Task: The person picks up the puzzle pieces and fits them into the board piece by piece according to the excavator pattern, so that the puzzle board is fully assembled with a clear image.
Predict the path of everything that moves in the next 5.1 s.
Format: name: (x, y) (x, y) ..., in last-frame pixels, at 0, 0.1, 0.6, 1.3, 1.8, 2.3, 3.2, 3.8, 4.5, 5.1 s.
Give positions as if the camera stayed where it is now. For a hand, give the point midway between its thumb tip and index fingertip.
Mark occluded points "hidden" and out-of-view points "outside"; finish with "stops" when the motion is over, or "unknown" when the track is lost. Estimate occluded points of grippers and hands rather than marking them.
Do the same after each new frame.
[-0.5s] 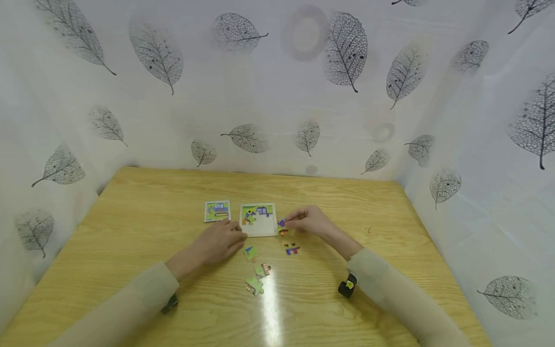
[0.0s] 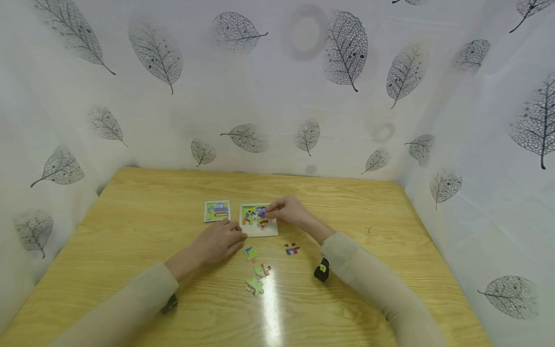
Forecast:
right hand: (265, 215) (262, 215) (258, 215) (258, 219) (270, 218) (294, 227) (297, 252) (294, 257) (286, 253) (290, 257)

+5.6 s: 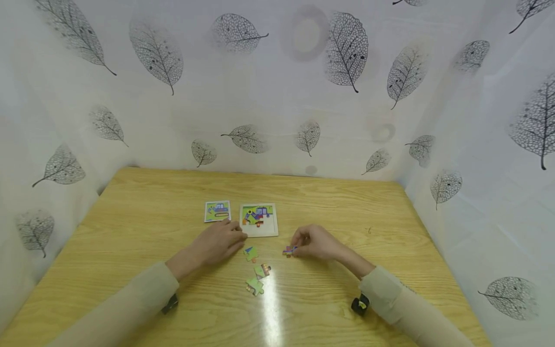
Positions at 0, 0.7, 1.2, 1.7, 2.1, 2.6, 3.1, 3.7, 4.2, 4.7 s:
purple and red puzzle piece: (290, 251) (272, 221) (268, 220) stops
right hand: (293, 252) (276, 221) (269, 217) (268, 216) (267, 216) (264, 220) (264, 221) (265, 221) (272, 229) (274, 250)

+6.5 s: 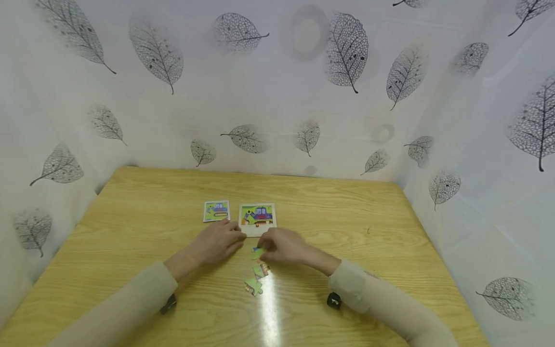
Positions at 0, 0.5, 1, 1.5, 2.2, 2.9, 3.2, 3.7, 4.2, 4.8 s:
green and blue puzzle piece: (258, 253) (280, 253) (280, 253) (284, 254) (287, 257) (285, 254) (280, 251) (264, 238) (251, 230) (247, 229)
right hand: (260, 255) (282, 256) (279, 257) (283, 256) (287, 259) (288, 254) (283, 250) (267, 236) (254, 227) (250, 225)

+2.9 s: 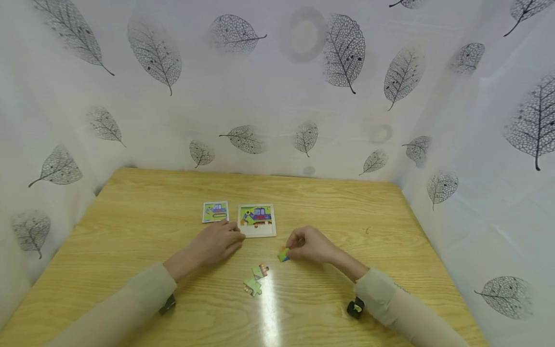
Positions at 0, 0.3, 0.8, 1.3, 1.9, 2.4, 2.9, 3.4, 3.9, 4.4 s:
green and blue puzzle piece: (284, 254) (278, 252) (262, 239) (250, 230) (246, 229) stops
right hand: (287, 254) (282, 250) (266, 236) (253, 228) (249, 226) (246, 228) (246, 229) (246, 230) (249, 225) (247, 225)

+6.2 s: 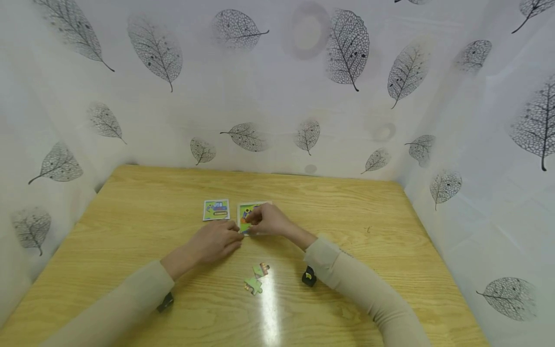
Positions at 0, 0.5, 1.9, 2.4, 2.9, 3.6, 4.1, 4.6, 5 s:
mostly green puzzle piece: (253, 284) (253, 284) (253, 284) (253, 284) (253, 284) (252, 289) (252, 295) stops
right hand: (246, 228) (246, 228) (249, 228) (264, 241) (259, 277) (255, 290) (253, 293) stops

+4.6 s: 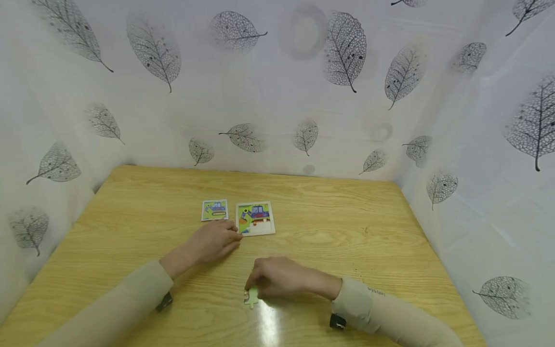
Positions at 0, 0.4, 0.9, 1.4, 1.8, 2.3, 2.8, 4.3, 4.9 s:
mostly green puzzle piece: (251, 297) (251, 297) (252, 296) (251, 294) (254, 281) (261, 241) (256, 226) stops
right hand: (252, 294) (254, 296) (252, 296) (255, 291) (259, 278) (266, 240) (262, 223) (256, 228) (261, 232)

